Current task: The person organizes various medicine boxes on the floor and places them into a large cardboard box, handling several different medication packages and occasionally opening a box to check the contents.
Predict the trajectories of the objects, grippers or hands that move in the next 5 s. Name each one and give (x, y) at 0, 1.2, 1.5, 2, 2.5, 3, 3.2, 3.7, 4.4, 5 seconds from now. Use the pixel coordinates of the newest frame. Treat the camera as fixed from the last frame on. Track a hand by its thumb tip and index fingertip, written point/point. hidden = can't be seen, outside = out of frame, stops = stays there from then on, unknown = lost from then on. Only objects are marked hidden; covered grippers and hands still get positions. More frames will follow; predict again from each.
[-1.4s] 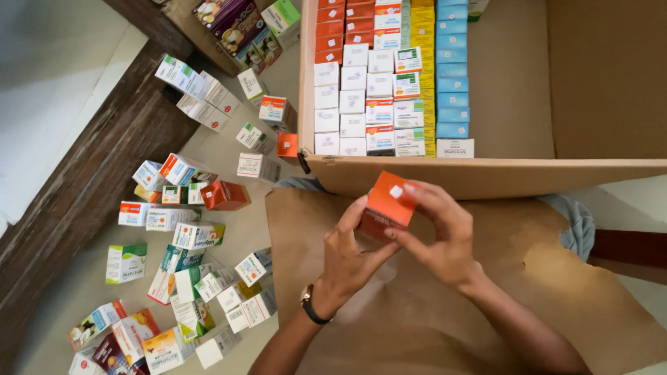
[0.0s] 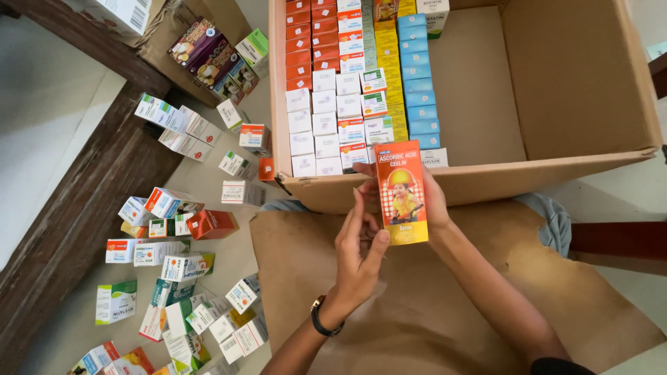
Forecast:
orange and yellow Ceelin syrup box: (401, 193) (395, 11) (393, 3) (394, 3) (389, 25) (389, 25) (389, 25) (389, 25) (389, 25) hidden
red-orange and gold Ceelin syrup box: (213, 224) (213, 224) (213, 224) (213, 224) (213, 224) (213, 224) (185, 243) (143, 280) (320, 237) (350, 232)
left hand: (386, 232)/(357, 187) (393, 22)/outside (388, 13)/outside (378, 11)/outside (324, 17)/(309, 1) (193, 268)/(168, 235) (199, 249)/(179, 231) (177, 275)/(125, 246) (284, 217)/(280, 179) (330, 275)/(324, 233)
right hand: (416, 154)/(372, 152) (393, 20)/outside (394, 17)/outside (395, 18)/outside (400, 14)/outside (345, 241)/(339, 229) (345, 259)/(338, 253) (336, 267)/(329, 255) (359, 231)/(329, 213) (388, 246)/(355, 208)

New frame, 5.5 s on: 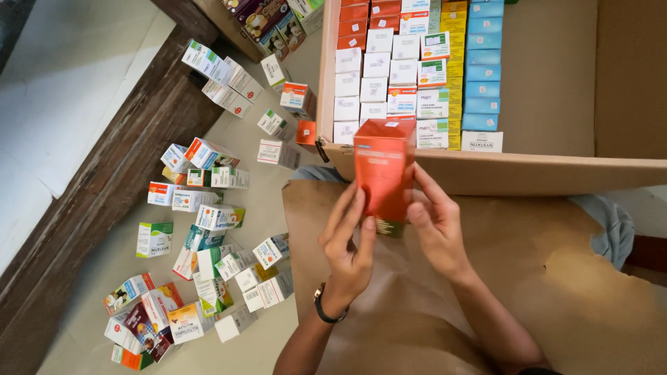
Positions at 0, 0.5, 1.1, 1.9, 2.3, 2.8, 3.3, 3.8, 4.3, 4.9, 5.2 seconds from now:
red-orange and gold Ceelin syrup box: (384, 177) (378, 180) (380, 182) (385, 174) (370, 180) (383, 183) (393, 203) (378, 205) (376, 206) (374, 206) (381, 218)
left hand: (370, 218)/(359, 188) (377, 223)/(349, 179) (377, 225)/(349, 179) (375, 217)/(357, 186) (381, 220)/(343, 167) (385, 224)/(350, 178) (377, 248)/(355, 176) (370, 233)/(363, 186) (368, 234)/(372, 192) (368, 235)/(371, 193) (371, 243)/(369, 203)
right hand: (417, 206)/(411, 165) (401, 218)/(405, 169) (404, 222)/(408, 173) (403, 226)/(426, 178) (403, 233)/(420, 189) (406, 228)/(422, 183) (413, 228)/(421, 171) (422, 213)/(418, 163) (413, 219)/(401, 172) (420, 216)/(415, 193) (449, 208)/(450, 199)

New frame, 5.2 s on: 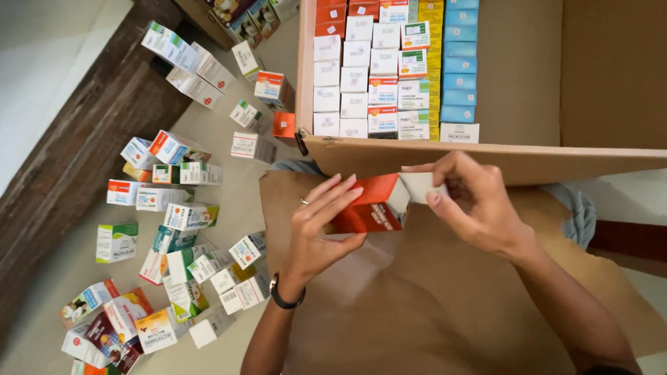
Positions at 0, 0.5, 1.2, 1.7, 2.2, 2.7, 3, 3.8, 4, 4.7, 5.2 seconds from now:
red-orange and gold Ceelin syrup box: (370, 205) (386, 222) (403, 215) (406, 213) (408, 205) (406, 195) (402, 196) (392, 196) (394, 195) (410, 200) (405, 208)
left hand: (361, 231)/(359, 189) (381, 248)/(365, 206) (407, 226)/(379, 189) (358, 214)/(362, 204) (392, 235)/(390, 209) (407, 253)/(417, 223) (426, 256)/(440, 233) (387, 202)/(375, 191) (394, 209)/(380, 187) (402, 235)/(417, 212) (408, 226)/(393, 211)
right hand: (439, 193)/(440, 183) (430, 200)/(419, 185) (394, 228)/(414, 184) (396, 230)/(465, 192) (403, 218)/(471, 186) (397, 218)/(462, 188) (395, 211)/(441, 194) (391, 213)/(434, 197) (392, 210)/(434, 197) (397, 205)/(443, 205) (391, 213)/(440, 204)

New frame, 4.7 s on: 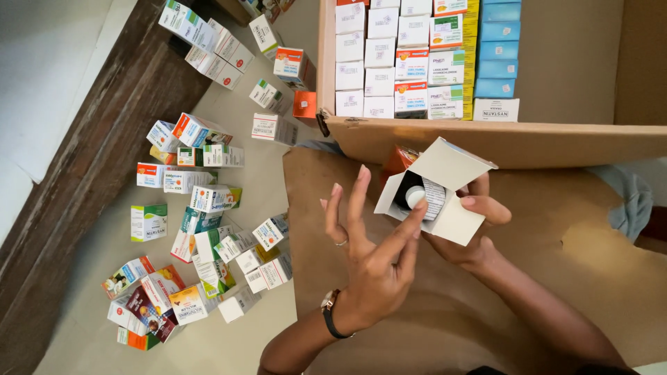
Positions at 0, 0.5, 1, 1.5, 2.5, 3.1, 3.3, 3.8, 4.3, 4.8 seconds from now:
red-orange and gold Ceelin syrup box: (420, 193) (414, 202) (410, 187) (405, 209) (398, 214) (394, 209) (388, 210) (390, 203) (391, 201) (407, 178)
left hand: (411, 230)/(427, 206) (417, 222)/(400, 206) (407, 195)/(396, 179) (394, 233)/(377, 200) (386, 243)/(394, 215) (374, 232)/(381, 203) (376, 229)/(354, 200) (378, 215)/(360, 192) (371, 205)/(371, 185) (360, 172)/(400, 164)
right hand: (406, 197)/(456, 198) (400, 206)/(452, 198) (401, 203)/(453, 186) (408, 219)/(459, 195) (405, 257)/(424, 202) (418, 201)/(405, 180) (410, 214)/(398, 200) (412, 213)/(399, 207) (399, 217)/(389, 189) (422, 167)/(434, 114)

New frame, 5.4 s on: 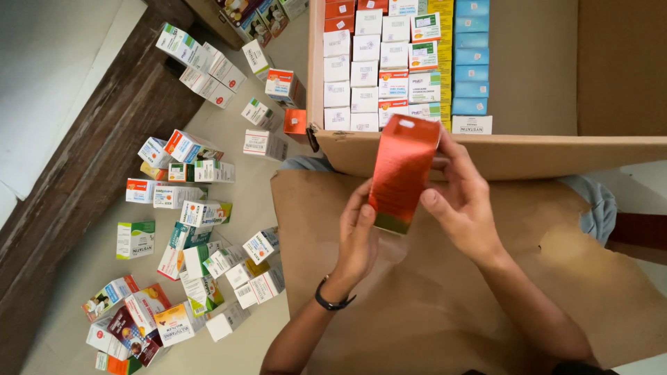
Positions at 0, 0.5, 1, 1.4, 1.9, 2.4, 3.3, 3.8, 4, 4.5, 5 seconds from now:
red-orange and gold Ceelin syrup box: (402, 174) (405, 169) (398, 175) (403, 174) (429, 149) outside outside outside stops
orange and yellow Ceelin syrup box: (295, 123) (295, 123) (295, 123) (295, 123) (295, 123) (295, 123) (295, 123) (295, 123) (295, 123) (267, 132) (286, 214)
left hand: (370, 206)/(379, 178) (400, 225)/(382, 192) (380, 210)/(364, 166) (404, 213)/(351, 154) (443, 193)/(384, 107) outside outside unknown
right hand: (423, 187)/(438, 129) (441, 159)/(417, 138) (430, 164)/(412, 143) (429, 165)/(411, 154) (468, 144)/(441, 125) outside outside (412, 55)/(418, 2) (325, 185)/(318, 166) (351, 235)/(343, 221) (307, 264)/(304, 177)

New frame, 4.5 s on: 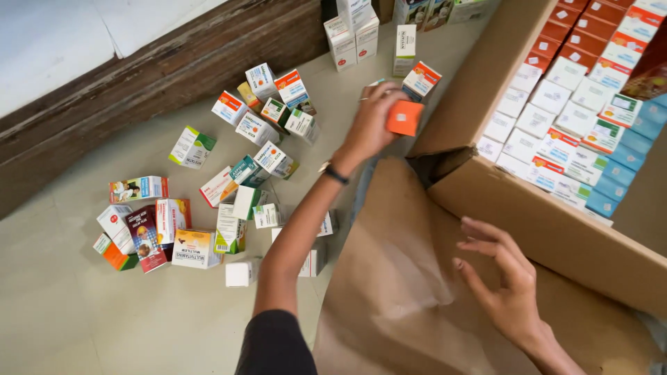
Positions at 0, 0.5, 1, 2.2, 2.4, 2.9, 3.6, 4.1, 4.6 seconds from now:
orange and yellow Ceelin syrup box: (403, 119) (412, 211) (431, 199) (454, 271) (451, 248) (490, 236) (491, 241) (475, 240) (481, 239)
left hand: (396, 129)/(407, 105) (395, 226)/(396, 157) (442, 238)/(425, 181) (427, 295)/(457, 241) (449, 284)/(452, 227) (475, 278)/(466, 216) (440, 239)/(475, 263) (462, 276)/(464, 250) (466, 274)/(454, 221)
right hand: (455, 264)/(459, 248) (399, 265)/(447, 187) (406, 263)/(462, 207) (489, 301)/(477, 257) (501, 299)/(519, 223) (505, 242)/(534, 197) (537, 218)/(514, 200) (512, 234)/(502, 203) (471, 264)/(493, 216)

